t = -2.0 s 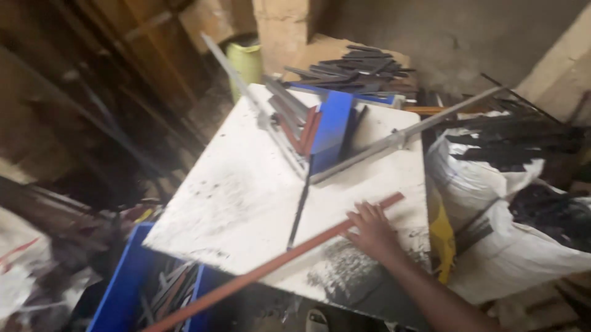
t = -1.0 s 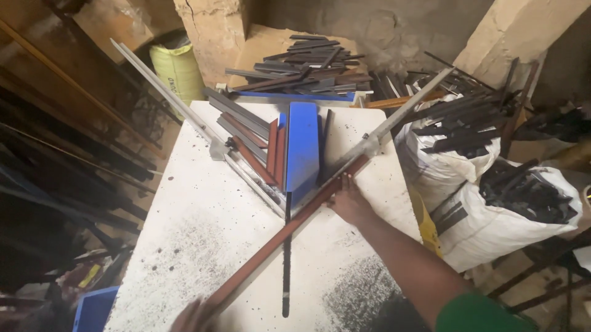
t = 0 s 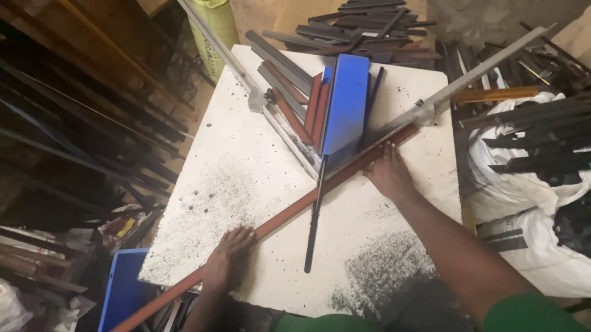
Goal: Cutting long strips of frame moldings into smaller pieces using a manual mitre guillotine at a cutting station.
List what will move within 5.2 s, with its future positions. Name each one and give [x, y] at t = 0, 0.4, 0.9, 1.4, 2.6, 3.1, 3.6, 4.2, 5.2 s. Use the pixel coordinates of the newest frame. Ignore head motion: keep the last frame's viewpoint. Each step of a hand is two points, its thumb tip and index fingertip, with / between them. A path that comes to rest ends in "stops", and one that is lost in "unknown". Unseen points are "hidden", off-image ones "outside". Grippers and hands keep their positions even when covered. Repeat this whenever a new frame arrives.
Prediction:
long red-brown molding strip: [272, 226] [234, 259] [295, 249] [323, 206] [248, 253] [250, 256] [254, 252] [246, 252] [235, 260]
short red-brown molding piece: hidden [376, 193] [405, 244] stops
short red-brown molding piece: hidden hidden hidden hidden [382, 203] [396, 232] stops
left hand: [240, 251]/[255, 234] [242, 261]/[256, 240] [308, 250]/[319, 233] [253, 269]/[256, 252] [245, 268]/[256, 249] [245, 276]/[253, 254] [247, 275]/[255, 249] [245, 269]/[253, 246] [248, 267]/[255, 246]
right hand: [359, 170]/[373, 158] [366, 201]/[382, 180] [333, 246]/[343, 220] [373, 182]/[387, 162] [368, 218]/[376, 193] [384, 246]/[391, 220] [391, 247]/[396, 220] stops

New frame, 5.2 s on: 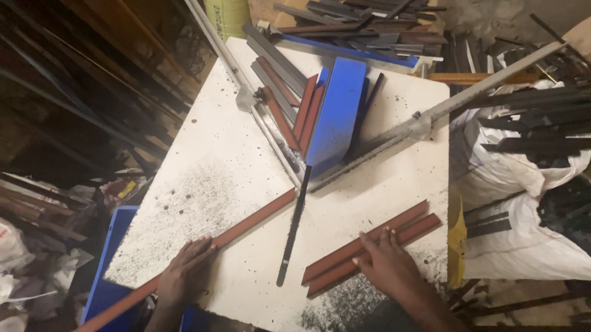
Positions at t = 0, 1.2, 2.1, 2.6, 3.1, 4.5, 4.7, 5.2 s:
long red-brown molding strip: [192, 259] [281, 216] [257, 226] [260, 226] [242, 235] [275, 234] [288, 222] [266, 229]
left hand: [206, 266]/[214, 246] [206, 264]/[210, 253] [205, 266]/[209, 253] [208, 261]/[215, 249] [206, 262]/[210, 252] [269, 248]/[277, 237] [223, 267]/[227, 253] [211, 271]/[219, 253]
right hand: [355, 262]/[363, 233] [349, 189]/[363, 172] [338, 190]/[362, 164] [337, 190]/[364, 171] [334, 188]/[363, 165] [325, 226]/[345, 203] [350, 195]/[369, 177] [336, 196]/[370, 173]

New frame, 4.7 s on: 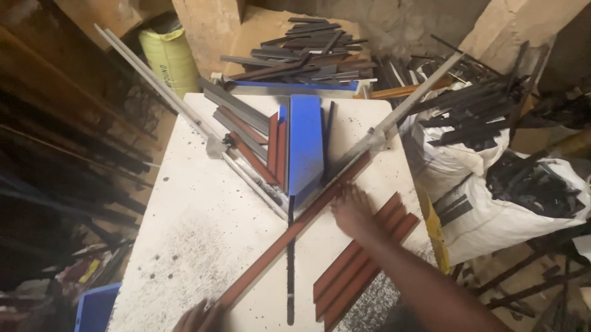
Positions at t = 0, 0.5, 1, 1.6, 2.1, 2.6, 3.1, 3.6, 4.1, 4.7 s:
long red-brown molding strip: [277, 247] [259, 257] [236, 267] [228, 303] [272, 251] [252, 263] [237, 269] [237, 301] [282, 248] [250, 265]
left hand: [218, 315]/[219, 297] [211, 315]/[216, 293] [213, 293]/[216, 287] [246, 293]/[248, 286] [246, 300]/[250, 285] [211, 321]/[218, 290] [196, 308]/[221, 285] [249, 300]/[257, 283] [245, 298]/[249, 281] [206, 319]/[214, 295]
right hand: [330, 206]/[342, 186] [317, 210]/[342, 182] [314, 202]/[339, 178] [331, 250]/[342, 223] [323, 213]/[337, 189] [317, 210]/[341, 182] [317, 206]/[340, 183] [333, 252]/[341, 227] [326, 211]/[335, 196] [319, 207]/[338, 180]

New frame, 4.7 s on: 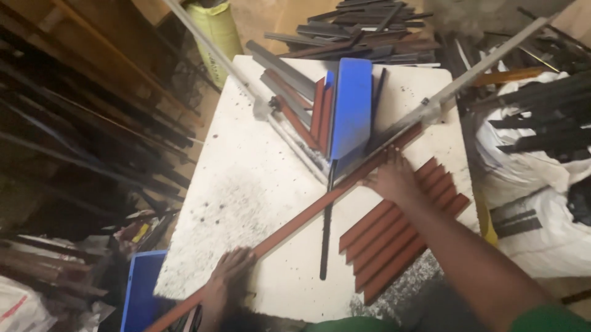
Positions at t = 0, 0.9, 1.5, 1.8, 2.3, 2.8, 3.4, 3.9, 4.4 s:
long red-brown molding strip: [286, 231] [273, 256] [319, 217] [299, 223] [301, 213] [273, 248] [342, 198] [365, 172] [365, 170]
left hand: [244, 273]/[252, 253] [275, 263]/[283, 249] [277, 274]/[273, 246] [260, 258]/[269, 242] [245, 250]/[270, 239] [279, 250]/[287, 237] [278, 233]/[279, 224] [241, 244]/[238, 235] [232, 237]/[230, 229]
right hand: [359, 183]/[382, 157] [365, 218]/[375, 196] [376, 180]/[383, 181] [362, 185]/[383, 162] [360, 179]/[382, 162] [369, 210]/[376, 190] [372, 186]/[379, 180] [372, 175]/[401, 138] [372, 170]/[399, 135]

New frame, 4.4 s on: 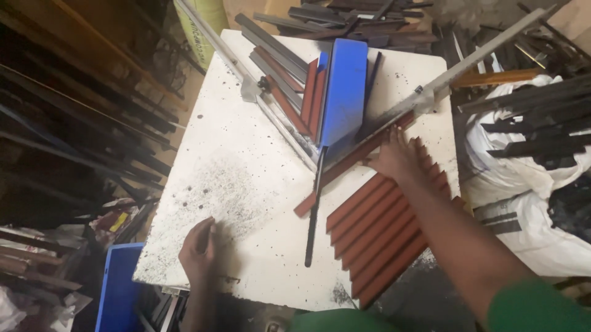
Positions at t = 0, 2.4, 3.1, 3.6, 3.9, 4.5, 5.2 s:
long red-brown molding strip: [355, 162] [277, 147] [273, 140] [193, 202] [168, 198] stops
short red-brown molding piece: [373, 185] [373, 185] [374, 182] [386, 193] [312, 187] [286, 152] [280, 137]
left hand: [213, 229]/[211, 221] [305, 176]/[282, 135] [299, 166]/[284, 127] [255, 201]/[237, 191] [268, 208]/[262, 201] [291, 158]/[287, 141] [299, 165]/[280, 127]
right hand: [362, 162]/[391, 127] [428, 254]/[420, 239] [413, 173]/[395, 157] [431, 168]/[426, 159] [363, 196]/[366, 184] [416, 225]/[415, 217] [443, 220]/[443, 211]

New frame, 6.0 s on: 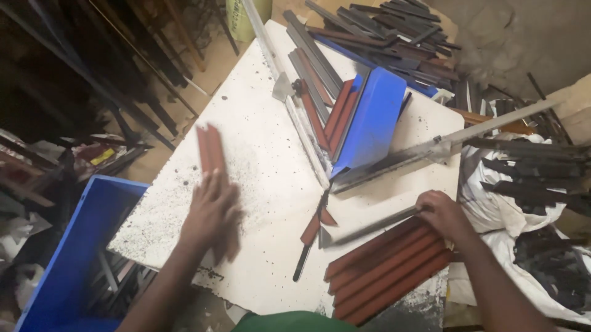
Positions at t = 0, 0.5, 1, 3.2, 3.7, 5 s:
short red-brown molding piece: [382, 258] [382, 258] [382, 258] [382, 258] [382, 258] [297, 192]
short red-brown molding piece: [377, 247] [377, 247] [377, 247] [306, 165] [301, 142] [208, 205]
short red-brown molding piece: [375, 227] [299, 177] [304, 148] [201, 180] stops
short red-brown molding piece: [223, 192] [191, 180] stops
left hand: [243, 206]/[238, 183] [303, 191]/[294, 169] [299, 160]/[302, 135] [296, 170]/[301, 149] [306, 167]/[301, 127] [298, 201]/[290, 178]
right hand: [417, 217]/[418, 210] [344, 212]/[344, 202] [426, 256]/[426, 248] unknown

